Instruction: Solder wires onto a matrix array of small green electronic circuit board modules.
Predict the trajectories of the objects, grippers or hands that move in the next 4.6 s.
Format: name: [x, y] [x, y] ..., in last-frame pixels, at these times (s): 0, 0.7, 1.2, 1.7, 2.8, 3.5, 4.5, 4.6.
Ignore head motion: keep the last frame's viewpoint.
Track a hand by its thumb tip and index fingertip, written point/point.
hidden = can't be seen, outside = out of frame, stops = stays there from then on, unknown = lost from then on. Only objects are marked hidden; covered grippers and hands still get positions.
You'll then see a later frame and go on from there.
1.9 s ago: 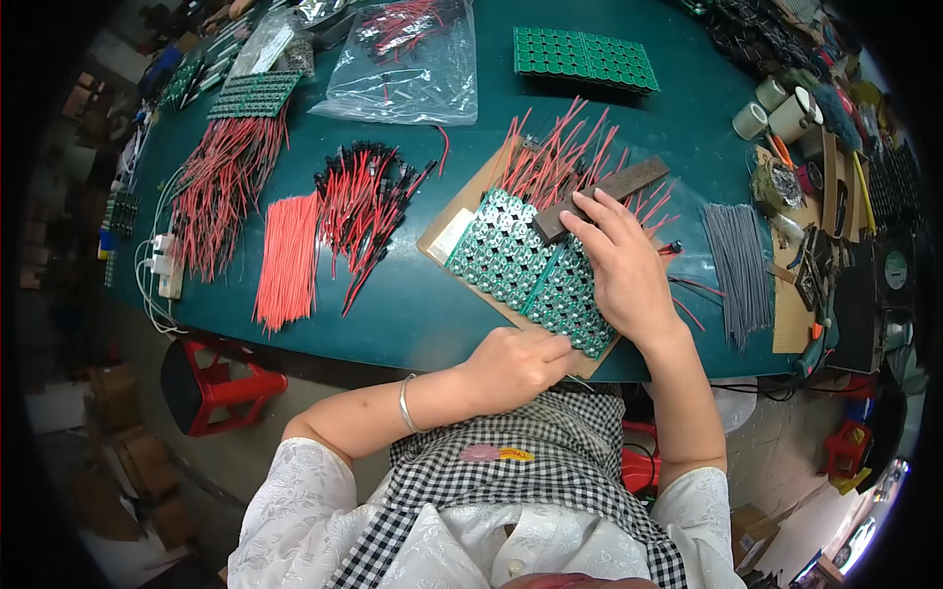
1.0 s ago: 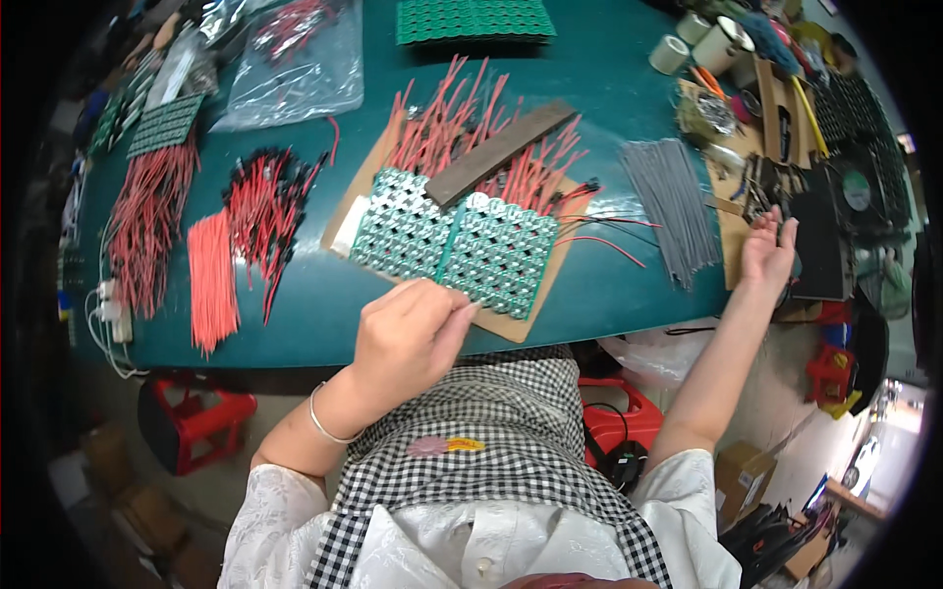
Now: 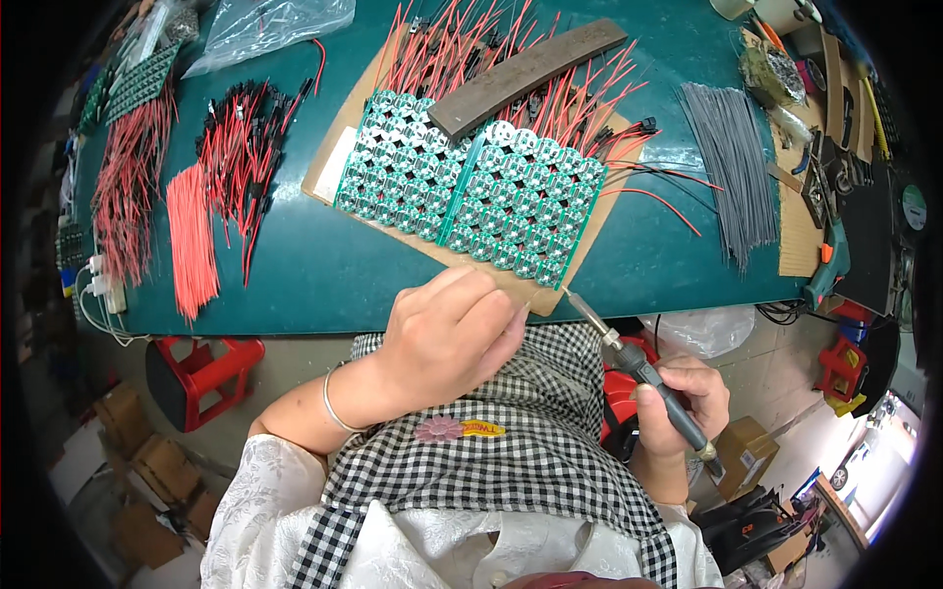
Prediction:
soldering iron with dark gray handle: [645, 375] [628, 376] [644, 363] [638, 357] [658, 339] [668, 329] [659, 310] [680, 312]
thin solder wire: [533, 296] [536, 295] [544, 294] [548, 291] [552, 269] [556, 265] [563, 242] [563, 240]
left hand: [509, 309]/[512, 307] [515, 306]/[516, 304] [516, 307]/[520, 298] [521, 306]/[529, 296] [527, 276]/[525, 271] [529, 272]/[530, 267] [536, 250]/[538, 243] [532, 249]/[530, 242]
right hand: [627, 384]/[658, 372] [612, 381]/[638, 370] [638, 377]/[660, 363] [628, 373]/[652, 354] [648, 355]/[671, 336] [660, 345]/[680, 320] [654, 328]/[678, 306] [672, 327]/[694, 304]

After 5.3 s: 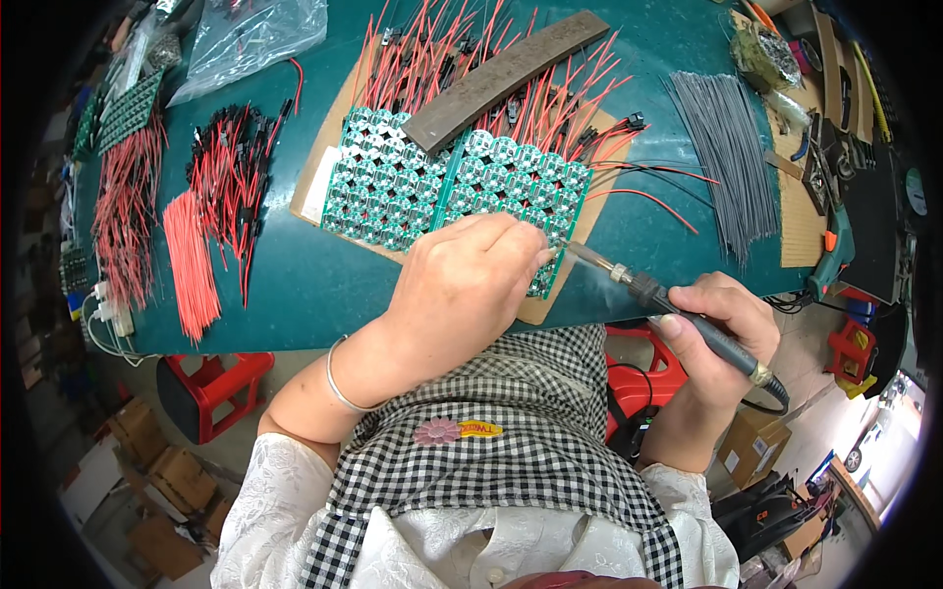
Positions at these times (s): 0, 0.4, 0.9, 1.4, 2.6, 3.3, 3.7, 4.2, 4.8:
soldering iron with dark gray handle: [663, 302] [685, 292] [666, 282] [681, 280] [708, 270] [680, 258] [666, 265] [691, 262] [690, 258]
thin solder wire: [557, 249] [557, 227] [562, 221] [566, 220] [559, 203] [572, 196] stops
left hand: [536, 255]/[531, 249] [527, 234]/[527, 226] [536, 232]/[532, 224] [541, 229]/[536, 224] [536, 206]/[532, 205] [549, 208]/[541, 201] stops
right hand: [661, 321]/[679, 292] [684, 308]/[700, 277] [663, 302]/[681, 274] [682, 296]/[697, 265] [710, 286]/[724, 256] [678, 273]/[697, 244] [655, 283]/[686, 260] [689, 279]/[708, 254] [690, 276]/[708, 244]

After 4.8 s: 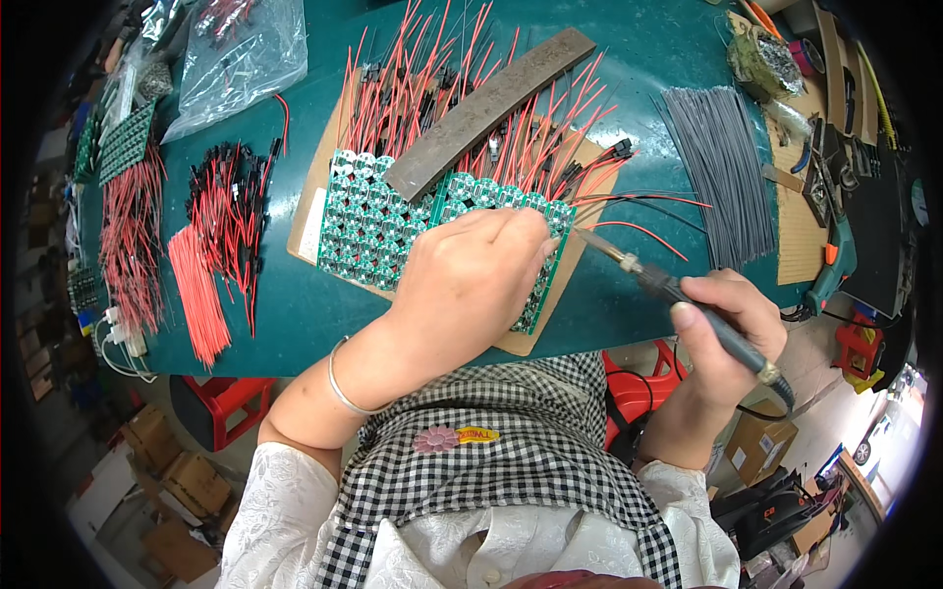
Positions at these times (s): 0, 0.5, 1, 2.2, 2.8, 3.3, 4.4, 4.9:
soldering iron with dark gray handle: [673, 294] [662, 311] [652, 364] [551, 415] [601, 425] [578, 396] [606, 398] [582, 376]
thin solder wire: [561, 236] [536, 234] [524, 261] [502, 332] [491, 329] [510, 309] [513, 293] [520, 283]
left hand: [535, 246]/[529, 242] [512, 240]/[510, 240] [499, 272]/[492, 270] [482, 341]/[483, 337] [464, 334]/[458, 332] [489, 320]/[488, 315] [492, 300]/[487, 300] [497, 295]/[493, 292]
right hand: [672, 314]/[693, 281] [650, 320]/[687, 307] [632, 374]/[671, 372] [536, 425]/[547, 432] [574, 437]/[609, 445] [555, 403]/[582, 410] [580, 407]/[612, 412] [557, 386]/[584, 388]

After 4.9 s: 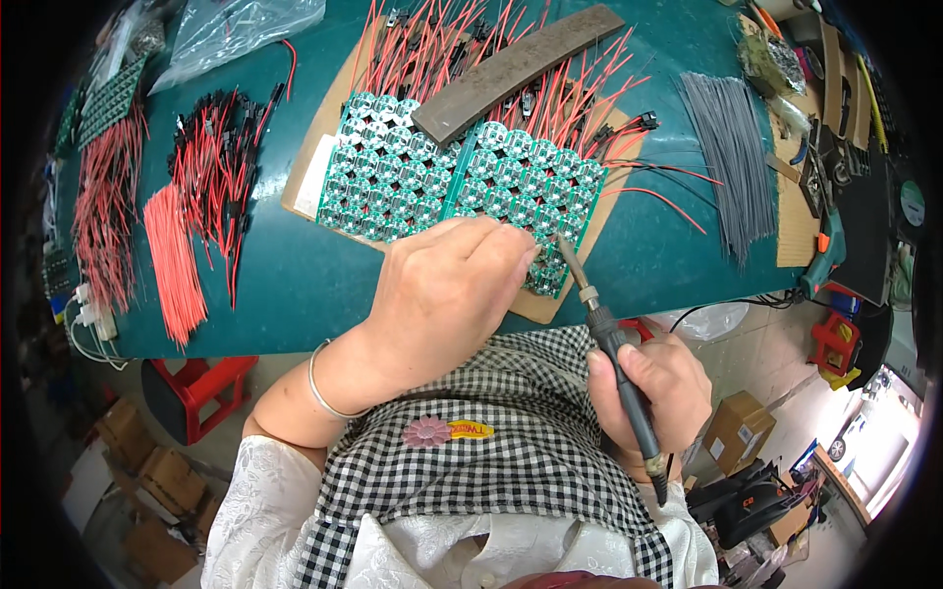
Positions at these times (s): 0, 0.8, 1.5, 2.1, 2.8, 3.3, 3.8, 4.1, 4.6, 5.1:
soldering iron with dark gray handle: [613, 342] [649, 331] [609, 318] [666, 305] [611, 317] [656, 308] [635, 288] [621, 285] [685, 295] [660, 276]
thin solder wire: [547, 243] [558, 230] [560, 216] [565, 204] [562, 212] [570, 198] [568, 189] [571, 184] [553, 196] [561, 186]
left hand: [520, 257]/[519, 251] [527, 244]/[521, 241] [534, 231]/[530, 226] [526, 216]/[528, 210] [531, 231]/[537, 218] [536, 211]/[531, 204] [538, 205]/[537, 194] [541, 206]/[536, 199] [517, 207]/[515, 201] [530, 201]/[528, 189]
right hand: [582, 355]/[619, 353] [626, 345]/[666, 343] [579, 334]/[612, 327] [636, 320]/[680, 318] [585, 333]/[616, 326] [630, 321]/[672, 320] [605, 302]/[645, 297] [594, 301]/[628, 293] [657, 311]/[701, 309] [639, 288]/[681, 282]

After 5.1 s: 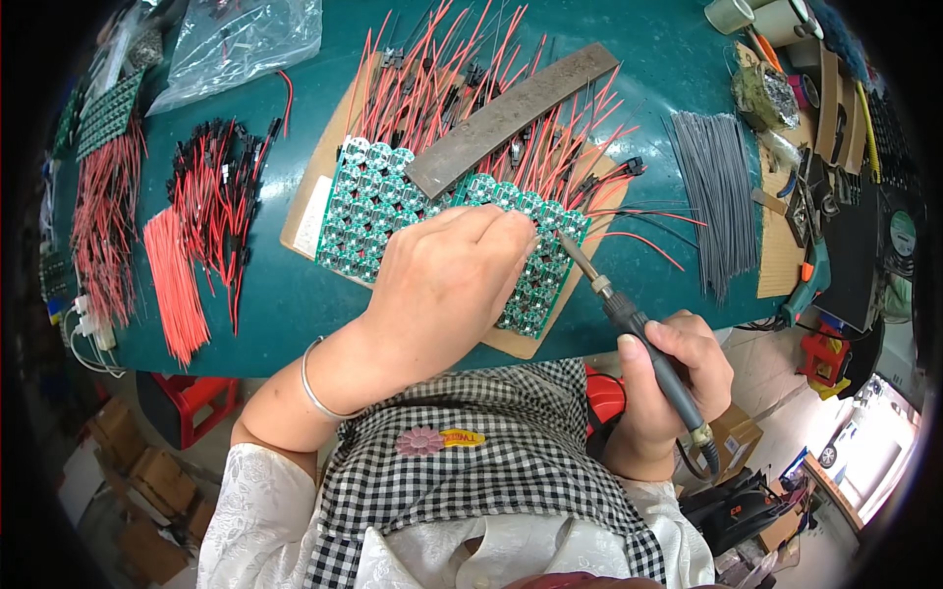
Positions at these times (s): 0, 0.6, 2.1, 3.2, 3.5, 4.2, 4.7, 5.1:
soldering iron with dark gray handle: [634, 324] [652, 326] [649, 348] [649, 323] [640, 318] [673, 349] [623, 360] [611, 357]
thin solder wire: [545, 236] [545, 228] [523, 269] [540, 262] [540, 259] [516, 278] [521, 291] [523, 284]
left hand: [515, 248]/[514, 240] [513, 242]/[513, 234] [498, 277]/[499, 277] [514, 268]/[515, 263] [513, 269]/[516, 261] [496, 286]/[492, 282] [493, 300]/[496, 296] [494, 299]/[499, 292]
right hand: [613, 334]/[651, 331] [631, 334]/[666, 329] [637, 363]/[667, 345] [641, 341]/[664, 321] [631, 337]/[654, 317] [658, 363]/[688, 341] [611, 372]/[640, 358] [602, 372]/[630, 360]

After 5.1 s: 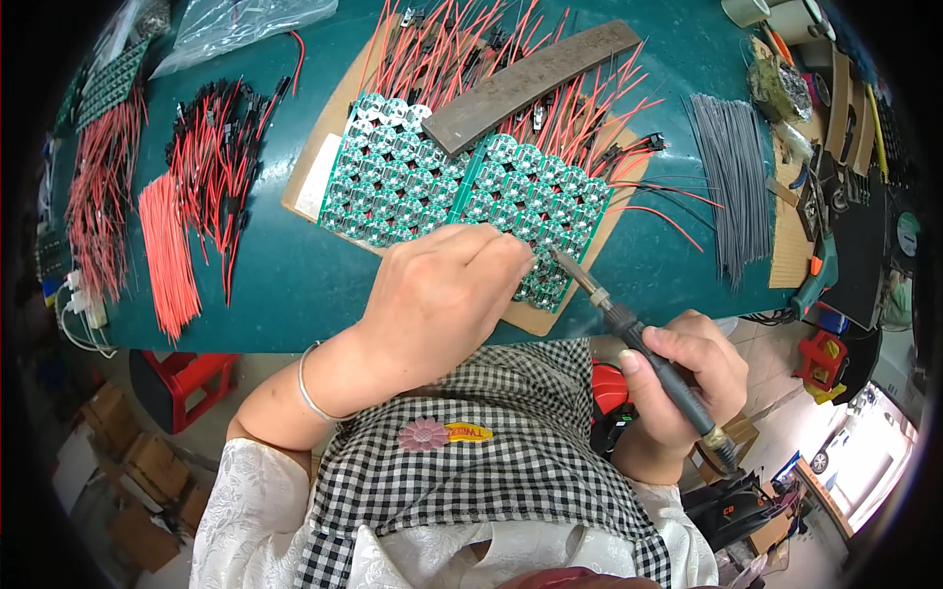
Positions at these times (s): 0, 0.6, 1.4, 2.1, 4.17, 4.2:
soldering iron with dark gray handle: [634, 333] [643, 324] [620, 361] [635, 349] [619, 378] [627, 381]
thin solder wire: [541, 253] [547, 253] [526, 284] [537, 281] [527, 304] [523, 303]
left hand: [508, 269]/[516, 260] [517, 264]/[524, 256] [494, 294]/[500, 286] [506, 289]/[509, 285] [493, 306]/[497, 302] [487, 304]/[490, 301]
right hand: [622, 349]/[654, 336] [629, 346]/[656, 325] [606, 375]/[637, 362] [620, 369]/[648, 352] [605, 396]/[634, 383] [615, 399]/[645, 385]

